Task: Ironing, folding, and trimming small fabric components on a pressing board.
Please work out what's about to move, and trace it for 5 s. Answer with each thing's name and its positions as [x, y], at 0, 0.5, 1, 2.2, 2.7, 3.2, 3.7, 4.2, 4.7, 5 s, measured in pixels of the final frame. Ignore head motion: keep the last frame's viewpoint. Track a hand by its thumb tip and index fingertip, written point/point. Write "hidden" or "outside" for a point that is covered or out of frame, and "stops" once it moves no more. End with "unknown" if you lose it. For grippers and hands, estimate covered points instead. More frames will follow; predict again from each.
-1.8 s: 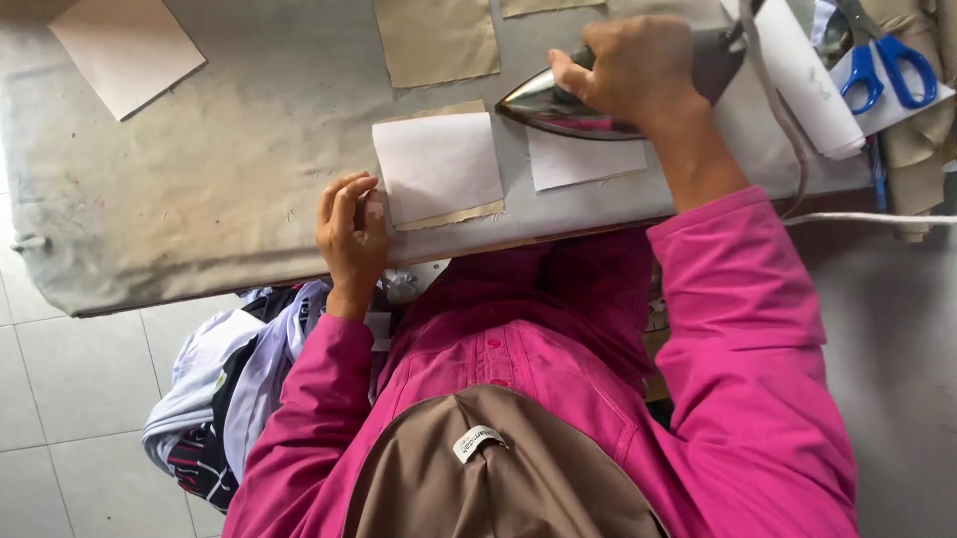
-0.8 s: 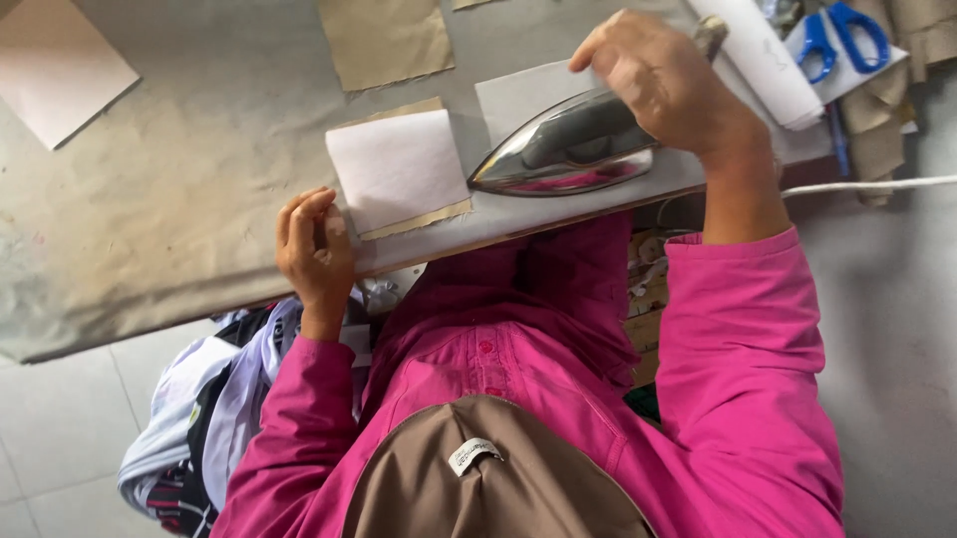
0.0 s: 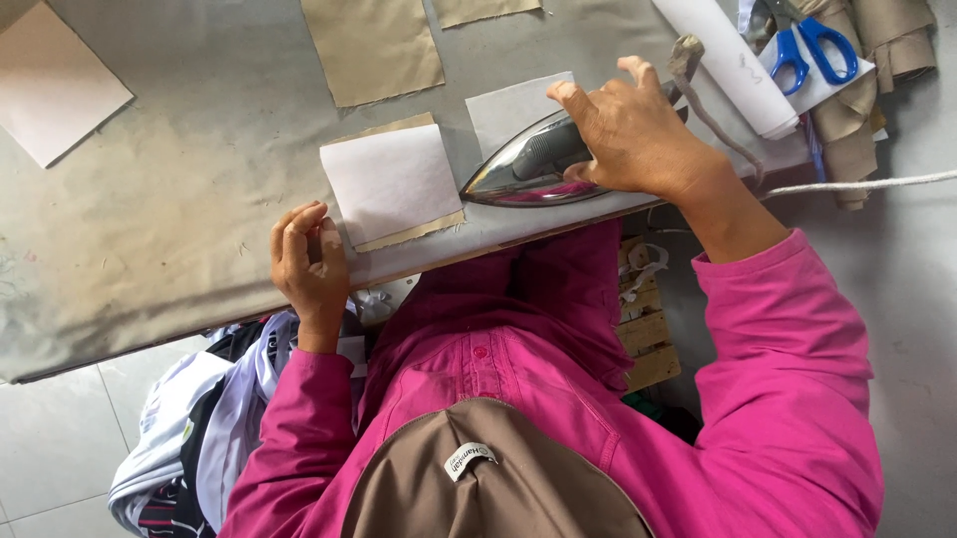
grey and chrome electric iron: [562, 154] [562, 154] [574, 152] [567, 107] [569, 119] [559, 123] [528, 132] [515, 122] [543, 103] [566, 78]
left hand: [322, 224]/[322, 211] [322, 223]/[323, 211] [322, 224]/[323, 212] [319, 222]/[321, 212] [318, 215]/[321, 205] [436, 52]/[445, 50] [419, 48]/[431, 38] [402, 45]/outside [401, 50]/outside [402, 49]/[381, 0]
right hand: [576, 175]/[558, 94] [602, 128]/[578, 69] [542, 106]/[572, 142] [548, 23]/[570, 66] [550, 23]/[574, 81] [504, 60]/[566, 89] [506, 92]/[554, 102] [494, 88]/[543, 91] [530, 69]/[577, 68] [548, 32]/[591, 49]

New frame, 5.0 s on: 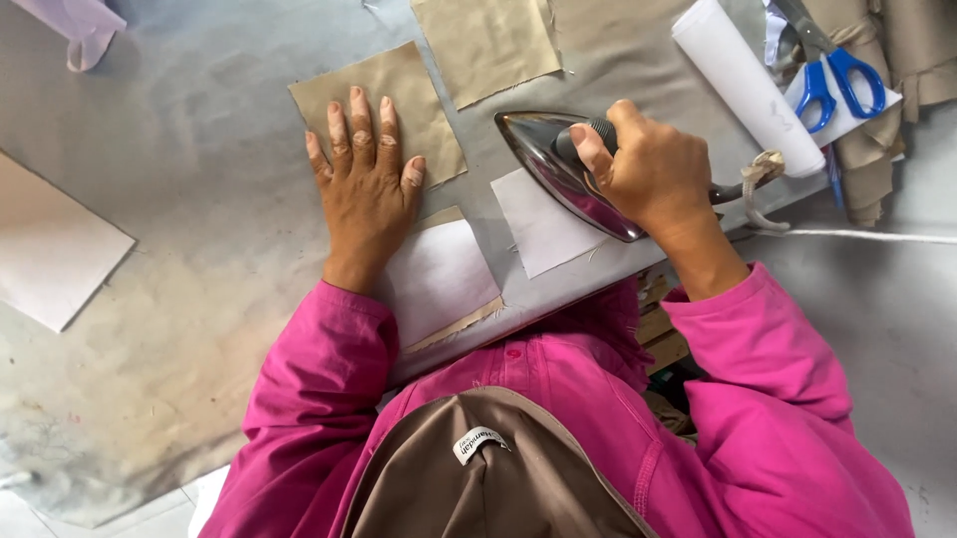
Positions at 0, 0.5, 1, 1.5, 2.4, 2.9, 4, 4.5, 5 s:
grey and chrome electric iron: [598, 172] [654, 159] [689, 143] [688, 140] [669, 156] [647, 70] [661, 90] stops
white-faced fused fabric square: [547, 221] [547, 221] [558, 203] [548, 197] [531, 154] [94, 224] [22, 262] stops
white interfacing square: [443, 279] [443, 279] [443, 279] [443, 279] [443, 279] [443, 279] [441, 270] [334, 331] [386, 357]
beige fabric square: [458, 323] [458, 323] [458, 323] [458, 323] [458, 323] [458, 323] [458, 323] [429, 283] [510, 217]
left hand: [419, 156]/[387, 102] [461, 166]/[469, 137] [521, 188]/[518, 159] [531, 168]/[515, 160] [490, 149]/[479, 142] outside [412, 301]/[380, 278] [286, 359]/[292, 320] [336, 373]/[320, 334]
right hand: [579, 131]/[622, 135] [637, 100]/[675, 112] [667, 61]/[700, 93] [671, 60]/[699, 91] [663, 79]/[693, 86] outside [473, 270]/[493, 245] [458, 244]/[472, 223] [550, 164]/[553, 161]

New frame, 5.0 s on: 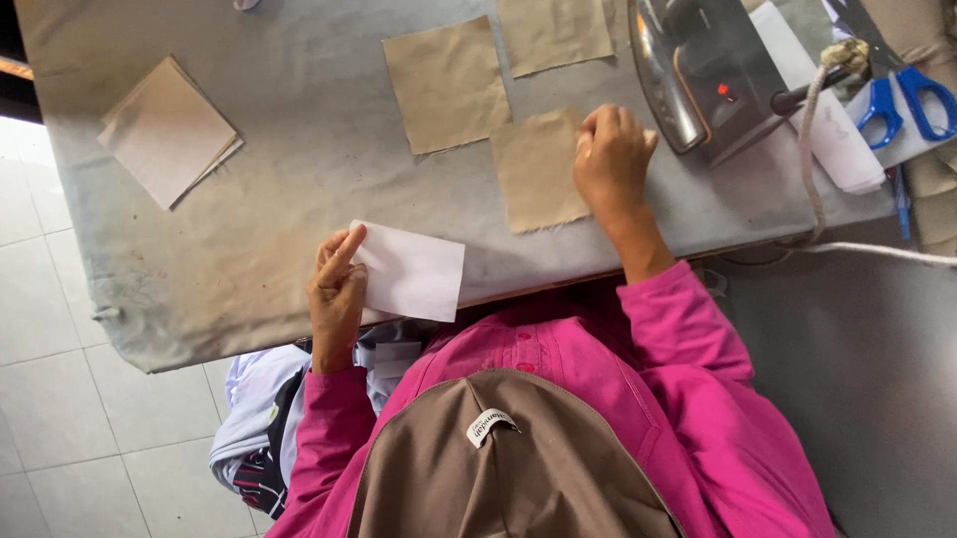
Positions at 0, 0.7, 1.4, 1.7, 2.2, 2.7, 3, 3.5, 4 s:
grey and chrome electric iron: [703, 72] [703, 72] [703, 72] [703, 72] [703, 72] [703, 72] [703, 72] [696, 68] [659, 169]
white interfacing square: [407, 272] [553, 172] [546, 151] [551, 156] [554, 158] [558, 162] [557, 164] [564, 191] [564, 191]
beige fabric square: [541, 170] [567, 223] stops
left hand: [363, 274]/[357, 231] [396, 73]/[360, 55] [498, 154]/[497, 151] [514, 184]/[533, 161] [522, 197]/[537, 165] [525, 207]/[541, 170] [524, 208]/[540, 171] [521, 212]/[527, 185] [520, 211]/[529, 186]
right hand: [589, 134]/[591, 129] [601, 160]/[605, 114] [593, 127]/[601, 119] [590, 153]/[587, 142] [601, 157]/[590, 144] [607, 161]/[593, 147] [607, 169]/[596, 152] outside/[715, 10] [606, 136]/[656, 125]

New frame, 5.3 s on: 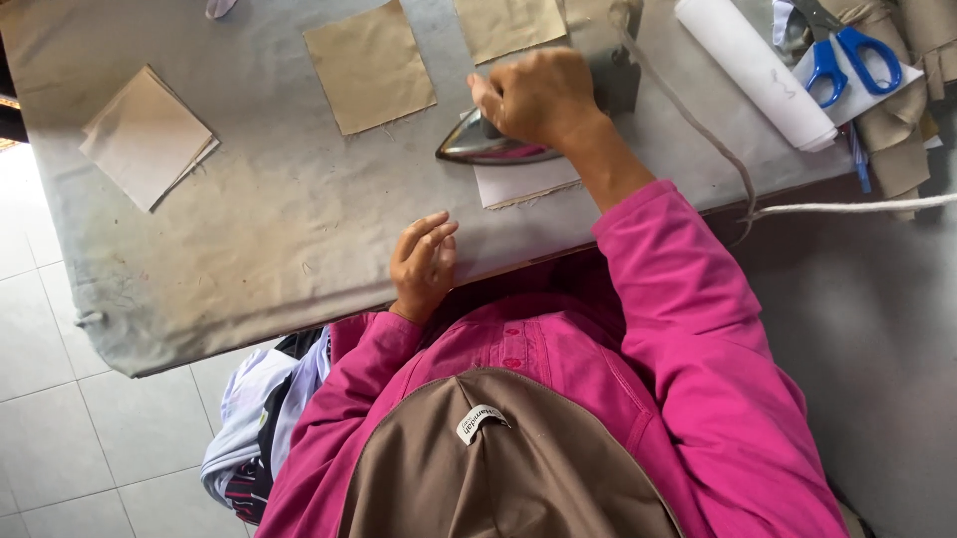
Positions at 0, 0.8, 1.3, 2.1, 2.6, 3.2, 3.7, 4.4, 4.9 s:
grey and chrome electric iron: [546, 112] [545, 80] stops
roll of white interfacing: [755, 72] [755, 72] [755, 72] [608, 187] [596, 212] [600, 226] [657, 251] [763, 37] [743, 47]
white interfacing sheet: hidden hidden hidden hidden hidden [560, 192] [549, 234] [359, 185] [323, 93]
left hand: [444, 234]/[454, 227] [432, 236]/[440, 227] [433, 231]/[444, 224] [572, 213]/[575, 176] [589, 224]/[580, 199] [575, 225]/[551, 229] [526, 205]/[511, 181] [386, 195]/[400, 173] [369, 106]/[364, 99]
right hand: [475, 80]/[512, 110] [484, 39]/[512, 57] [828, 14]/[813, 12] [593, 229]/[606, 207] [573, 250]/[588, 214] [579, 267]/[590, 225] [645, 266]/[625, 218] [748, 22]/outside [736, 80]/[727, 72]

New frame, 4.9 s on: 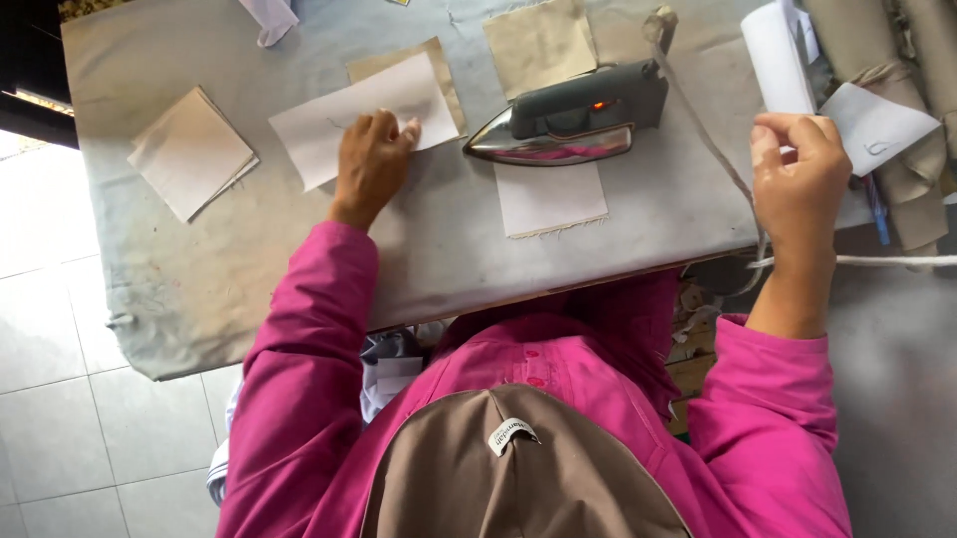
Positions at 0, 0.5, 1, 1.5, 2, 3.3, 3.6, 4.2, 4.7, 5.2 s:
white interfacing sheet: [363, 120] [375, 108] [384, 108] [385, 105] [388, 97] [380, 101] [382, 102] [387, 105] stops
blue-handled scissors: [787, 139] [787, 139] [787, 139] [787, 139] [787, 139] hidden [910, 291] [392, 241] [375, 224] [371, 213]
left hand: [405, 133]/[402, 127] [417, 128]/[427, 115] [349, 143]/[323, 94] [356, 159]/[322, 95] [359, 153]/[325, 93] [343, 153]/[318, 94] [338, 152]/[318, 94] [330, 149]/[317, 96] stops
right hand: [765, 129]/[757, 121] [469, 135]/[442, 118] [423, 106]/[389, 68] [449, 80]/[420, 50] [811, 139]/[801, 139] unknown

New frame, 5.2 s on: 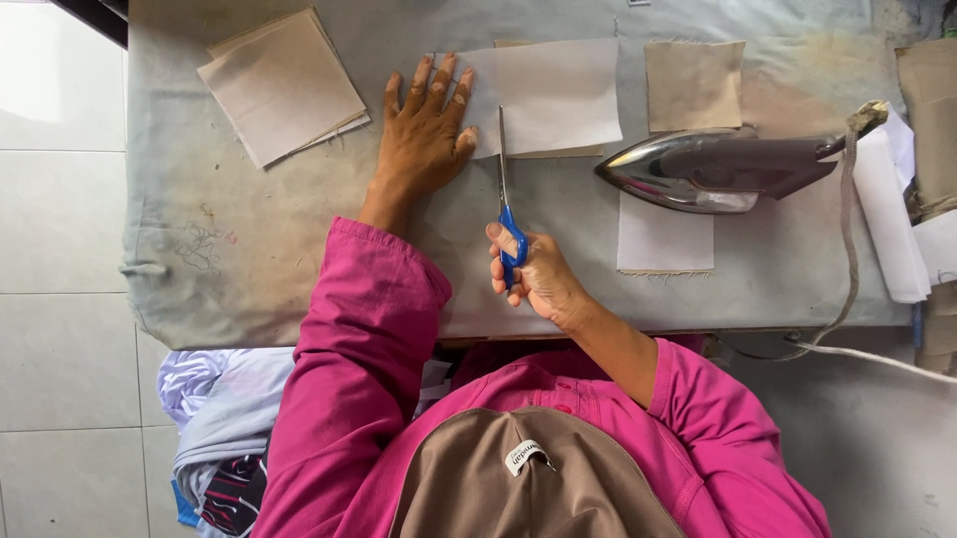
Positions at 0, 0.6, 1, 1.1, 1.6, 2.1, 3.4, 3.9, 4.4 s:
white interfacing sheet: [535, 99] [536, 96] [538, 95] [546, 90] [554, 85] stops
white interfacing offcut: hidden hidden hidden hidden [474, 89] [470, 103] [651, 304] [758, 329] outside
blue-handled scissors: [507, 218] [503, 191] [503, 174] [503, 164] [502, 152] outside [848, 120] stops
white scrap with pen mark: [938, 247] [938, 247] [938, 247] [938, 247] [938, 247] [938, 247] [877, 328] [748, 320] outside
left hand: [471, 131]/[470, 75] [471, 129]/[469, 73] [471, 130]/[469, 74] [471, 130]/[468, 73] [469, 130]/[468, 73] [465, 100]/[436, 46] [627, 284]/[621, 299] [723, 315]/[729, 300] [521, 284]/[530, 269]
right hand: [490, 226]/[494, 252] [485, 200]/[488, 229] [482, 179]/[487, 211] [482, 168]/[485, 202] [480, 161]/[488, 193] outside/[940, 231] outside [821, 324]/[834, 313] outside

